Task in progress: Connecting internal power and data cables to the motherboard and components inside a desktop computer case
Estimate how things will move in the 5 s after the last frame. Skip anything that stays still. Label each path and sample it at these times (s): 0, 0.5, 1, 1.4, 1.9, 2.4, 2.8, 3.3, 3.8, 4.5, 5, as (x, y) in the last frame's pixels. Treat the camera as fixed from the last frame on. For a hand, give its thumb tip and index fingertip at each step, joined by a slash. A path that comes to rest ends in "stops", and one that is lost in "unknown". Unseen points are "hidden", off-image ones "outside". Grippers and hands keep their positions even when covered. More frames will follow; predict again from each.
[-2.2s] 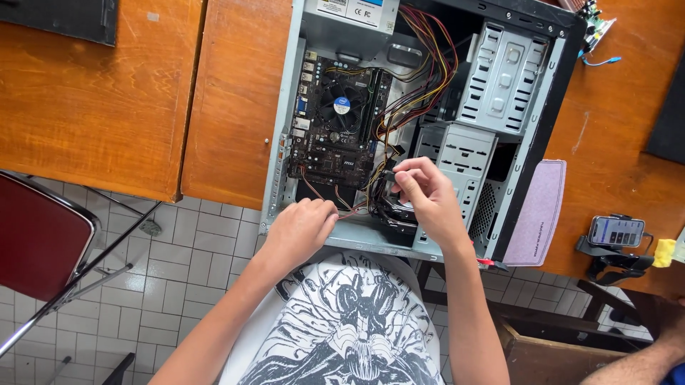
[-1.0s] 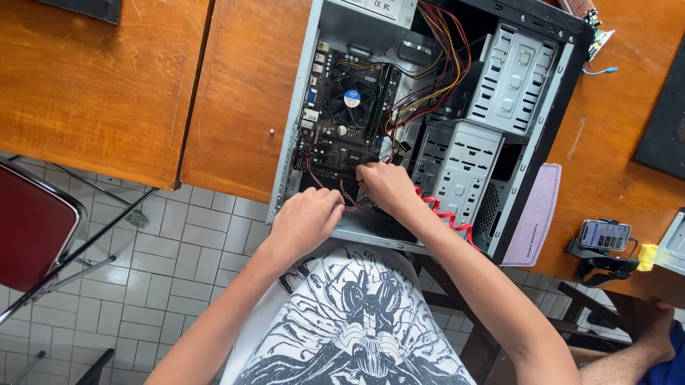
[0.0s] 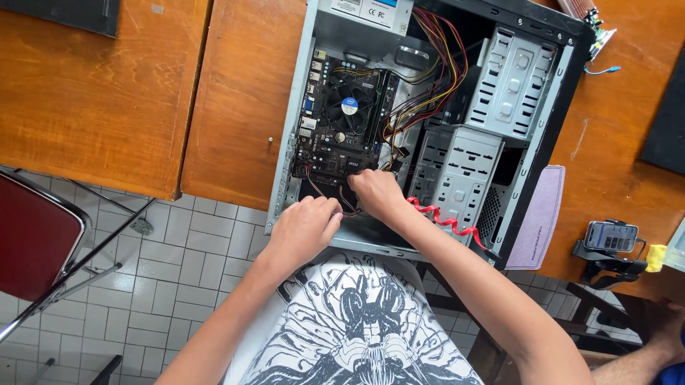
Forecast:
red coiled SATA cable: (441, 220) (405, 202) (427, 206) (448, 199) (428, 204) (391, 195) (384, 202) (374, 211) hidden hidden hidden
left hand: (341, 214)/(338, 212) (358, 205)/(353, 192) (363, 202)/(362, 186) (445, 206)/(470, 183) (432, 214)/(453, 193) (396, 214)/(402, 226) (397, 223)/(404, 217) (367, 214)/(373, 211) (368, 206)/(380, 198) (374, 205)/(380, 200) (369, 219)/(379, 211)
right hand: (362, 189)/(358, 189) (442, 206)/(443, 186) (482, 232)/(477, 216) (456, 205)/(464, 195) (434, 211)/(444, 201) (478, 186)/(501, 170) (509, 188)/(518, 178) stops

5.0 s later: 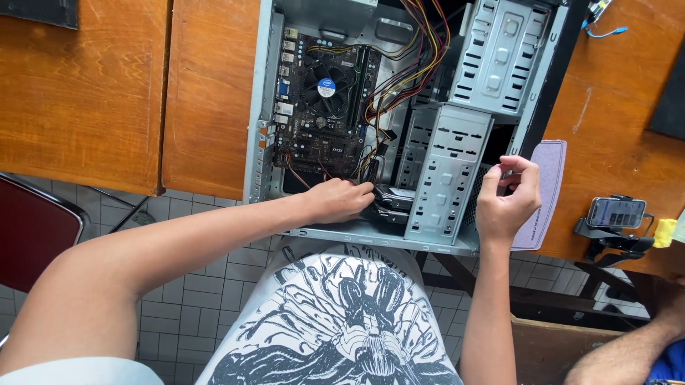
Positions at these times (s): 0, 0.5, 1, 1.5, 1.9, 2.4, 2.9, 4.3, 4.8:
red coiled SATA cable: hidden (359, 194) (343, 191) (363, 195) hidden hidden hidden (344, 199) (344, 199)
blue coiled SATA cable: (598, 34) (598, 34) (598, 34) (598, 34) (598, 34) (598, 34) (598, 34) (656, 17) (504, 78)
left hand: (354, 207)/(365, 198) (340, 209)/(347, 199) (316, 217)/(317, 210) (357, 193)/(358, 190) (358, 197)/(359, 191) (361, 196)/(360, 192) (358, 200)/(365, 192) (332, 234)/(319, 240) (337, 188)/(326, 203)
right hand: (497, 169)/(501, 161) (497, 168)/(501, 160) (496, 170)/(500, 162) (495, 171)/(499, 164) (495, 169)/(499, 161) (492, 171)/(496, 164) (495, 173)/(501, 166) (640, 67)/(629, 75) (508, 143)/(500, 139)

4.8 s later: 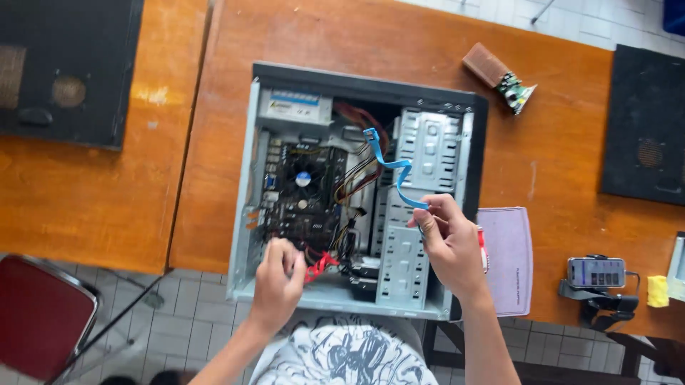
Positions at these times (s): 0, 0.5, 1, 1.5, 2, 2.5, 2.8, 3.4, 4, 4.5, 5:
blue coiled SATA cable: (400, 168) (328, 231) (321, 233) (324, 188) (320, 211) (299, 183) (342, 183) (355, 162) (327, 183) (313, 184) (310, 186)
left hand: (298, 255)/(288, 268) (296, 213)/(287, 172) (272, 208)/(270, 206) (296, 210)/(290, 204) (308, 217)/(303, 214) (278, 210)/(264, 207) (314, 229)/(315, 235) (324, 279)/(313, 258) (315, 273)/(315, 265) (312, 274)/(312, 269) (311, 274)/(309, 269)
right hand: (417, 213)/(415, 210) (352, 255)/(345, 259) (369, 279)/(364, 248) (360, 221)/(366, 206) (344, 228)/(345, 210) (372, 209)/(377, 197) (324, 230)/(326, 214) (326, 230)/(319, 226) (319, 246)/(317, 239) (318, 250)/(316, 245) (320, 252)/(316, 247)

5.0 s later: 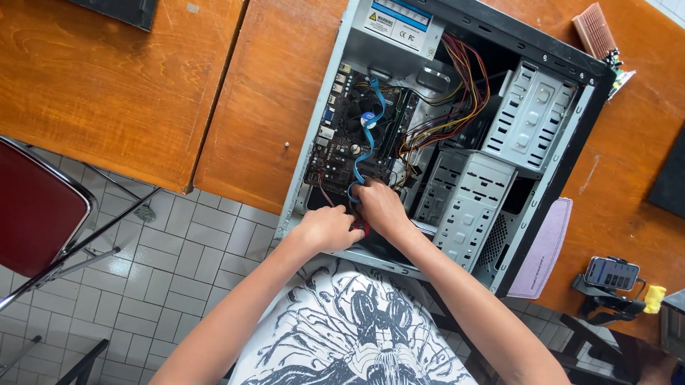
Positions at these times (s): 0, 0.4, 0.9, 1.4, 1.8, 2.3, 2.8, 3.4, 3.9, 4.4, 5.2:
blue coiled SATA cable: (368, 133) (369, 136) (368, 135) (368, 135) (380, 134) (381, 137) (364, 137) (361, 161) (371, 155) (421, 184) (405, 184)
left hand: (362, 231)/(353, 223) (361, 232)/(348, 225) (362, 231)/(348, 223) (356, 228)/(344, 220) (354, 227)/(345, 226) (354, 229)/(345, 228) (354, 228)/(343, 230) (389, 101)/(371, 79) (395, 128)/(420, 112) (426, 175)/(444, 153) (371, 206)/(380, 199)
right hand: (361, 207)/(358, 200) (362, 202)/(359, 200) (363, 199)/(359, 199) (365, 201)/(360, 198) (367, 200)/(365, 197) (368, 198)/(364, 196) (360, 203)/(359, 205) (363, 200)/(360, 201) (361, 215)/(359, 206) (445, 190)/(439, 174) (438, 181)/(443, 162)

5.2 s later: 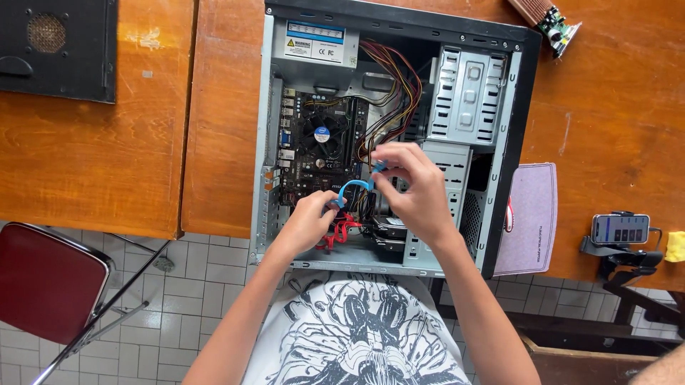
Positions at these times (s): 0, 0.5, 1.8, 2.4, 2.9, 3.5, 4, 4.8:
blue coiled SATA cable: (354, 185) (331, 183) (340, 231) (321, 217) (320, 218) (317, 218) (317, 219) (319, 213)
left hand: (334, 213)/(343, 204) (329, 205)/(331, 190) (361, 233)/(367, 237) (354, 245)/(349, 248) (354, 246)/(361, 241) (359, 254)/(363, 251) (350, 253)/(362, 246) (354, 240)/(361, 235)
right hand: (375, 176)/(372, 157) (342, 224)/(333, 211) (451, 182)/(448, 175) (473, 178)/(472, 174) (476, 177)/(474, 175) (474, 178)/(473, 175) (472, 177)/(471, 174) (477, 178)/(477, 176)

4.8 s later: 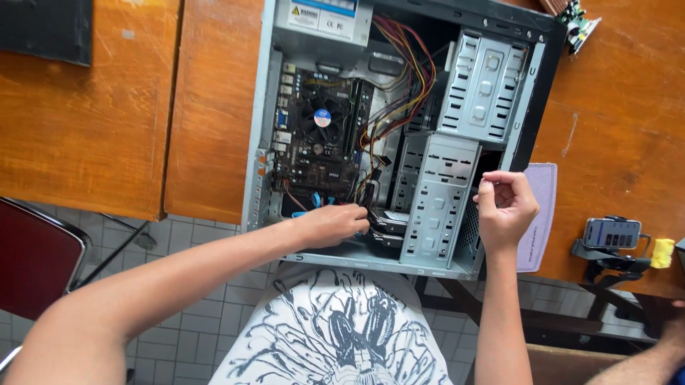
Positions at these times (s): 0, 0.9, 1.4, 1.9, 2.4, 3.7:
left hand: (350, 232)/(358, 229) (364, 228)/(358, 227) (363, 231)/(357, 230) (363, 234)/(361, 230) (362, 234)/(361, 229) (359, 229)/(353, 230)
right hand: (487, 179)/(487, 176) (491, 177)/(490, 177) (490, 176)/(489, 174) (487, 180)/(486, 178) (524, 189)/(530, 189) (508, 202)/(511, 185)

